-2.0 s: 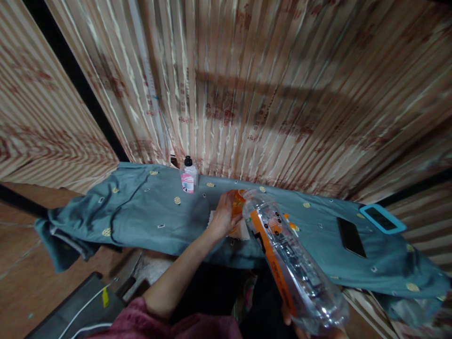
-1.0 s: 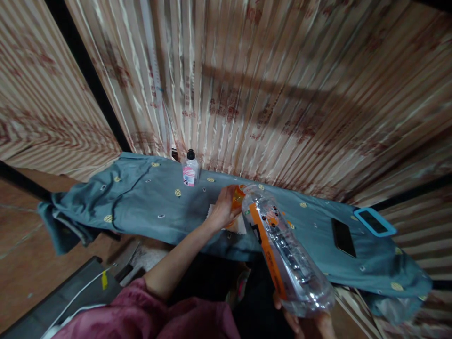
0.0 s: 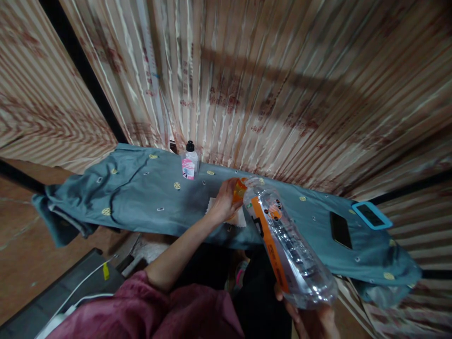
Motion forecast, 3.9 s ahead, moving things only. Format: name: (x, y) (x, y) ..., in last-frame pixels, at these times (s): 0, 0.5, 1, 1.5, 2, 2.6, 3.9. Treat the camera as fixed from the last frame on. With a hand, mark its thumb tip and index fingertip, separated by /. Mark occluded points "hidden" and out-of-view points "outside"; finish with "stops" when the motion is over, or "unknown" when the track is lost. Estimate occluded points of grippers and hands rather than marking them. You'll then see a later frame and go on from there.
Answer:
right hand: (327, 302)/(299, 269) (325, 299)/(296, 272) (323, 297)/(296, 272) (322, 297)/(299, 271) (328, 304)/(299, 273) (329, 312)/(297, 270) unknown

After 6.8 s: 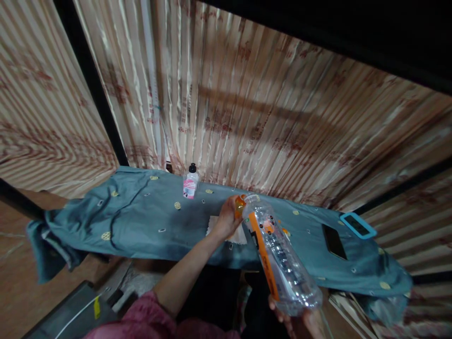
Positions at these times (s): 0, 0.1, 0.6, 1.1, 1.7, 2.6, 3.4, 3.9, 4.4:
right hand: (307, 307)/(289, 279) (305, 306)/(288, 281) (305, 312)/(289, 282) (298, 310)/(289, 287) (312, 313)/(293, 283) (311, 317)/(295, 287) (315, 315)/(290, 288) unknown

